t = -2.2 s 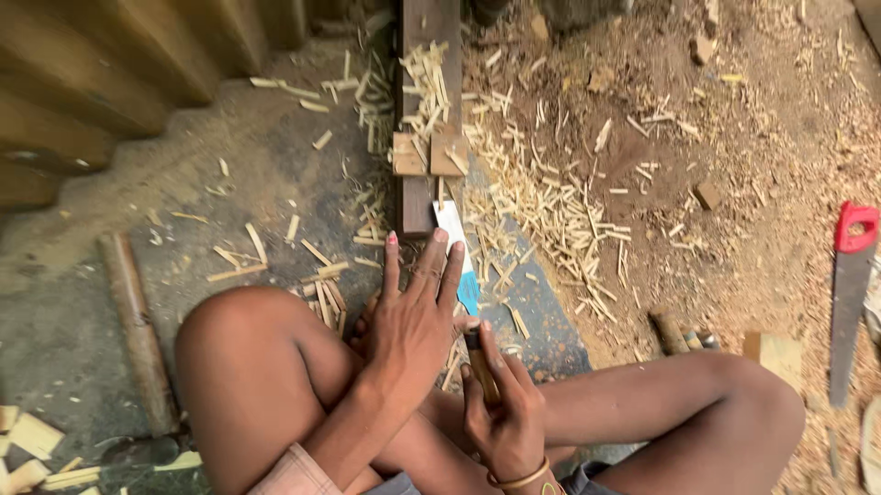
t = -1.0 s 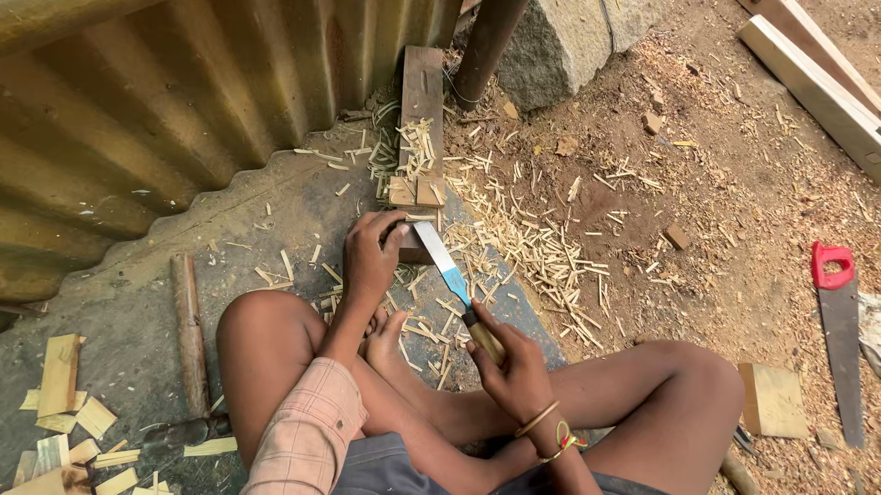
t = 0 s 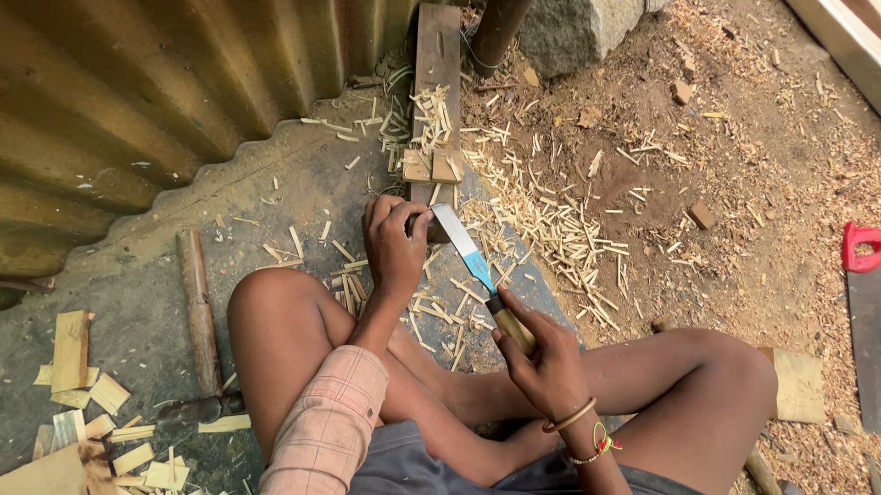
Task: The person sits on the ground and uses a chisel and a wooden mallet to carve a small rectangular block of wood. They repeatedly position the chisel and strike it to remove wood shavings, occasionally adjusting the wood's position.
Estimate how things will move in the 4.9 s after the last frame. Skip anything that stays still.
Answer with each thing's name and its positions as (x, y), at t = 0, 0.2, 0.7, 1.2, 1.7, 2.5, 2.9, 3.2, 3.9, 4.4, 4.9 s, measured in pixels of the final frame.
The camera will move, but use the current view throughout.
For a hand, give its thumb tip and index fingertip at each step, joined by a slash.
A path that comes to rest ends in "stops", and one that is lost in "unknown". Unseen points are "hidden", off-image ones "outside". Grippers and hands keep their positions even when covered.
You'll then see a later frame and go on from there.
right hand: (498, 332)/(502, 286) (500, 331)/(504, 284) (500, 333)/(503, 285) (501, 335)/(507, 286) (493, 332)/(497, 284) (465, 307)/(477, 264) (487, 321)/(500, 282) (496, 340)/(506, 300) (475, 332)/(482, 291) (478, 321)/(494, 283) (498, 323)/(501, 317)

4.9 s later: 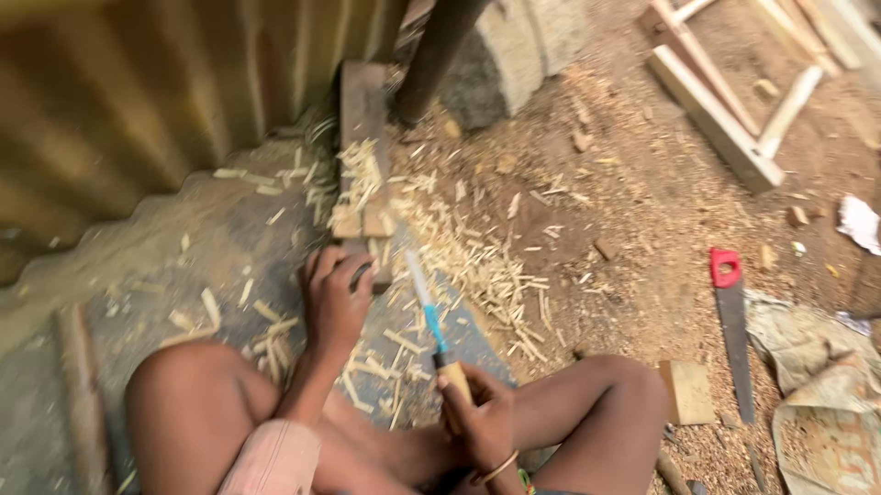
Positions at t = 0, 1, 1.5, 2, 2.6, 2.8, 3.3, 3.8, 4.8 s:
chisel with blue blade and wooden handle: (434, 327) (424, 333) (414, 324) (407, 310) (433, 340) (428, 337) (428, 333) (423, 333) (400, 312)
right hand: (442, 382)/(445, 372) (440, 393)/(455, 369) (423, 380)/(445, 355) (414, 367)/(430, 346) (449, 398)/(457, 372) (443, 395)/(454, 356) (446, 390)/(458, 348) (442, 387)/(454, 347) (410, 359)/(425, 323)

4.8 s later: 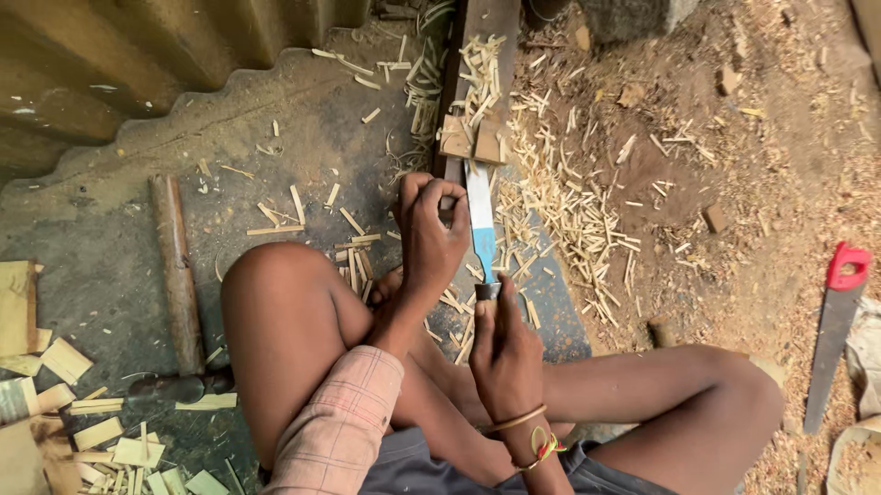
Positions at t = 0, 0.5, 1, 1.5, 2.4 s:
chisel with blue blade and wooden handle: (485, 252) (507, 284) (507, 272) (493, 256) (531, 274)
right hand: (487, 303)/(508, 269) (517, 342)/(537, 301) (517, 331)/(536, 295) (494, 309)/(515, 275) (543, 337)/(548, 297)

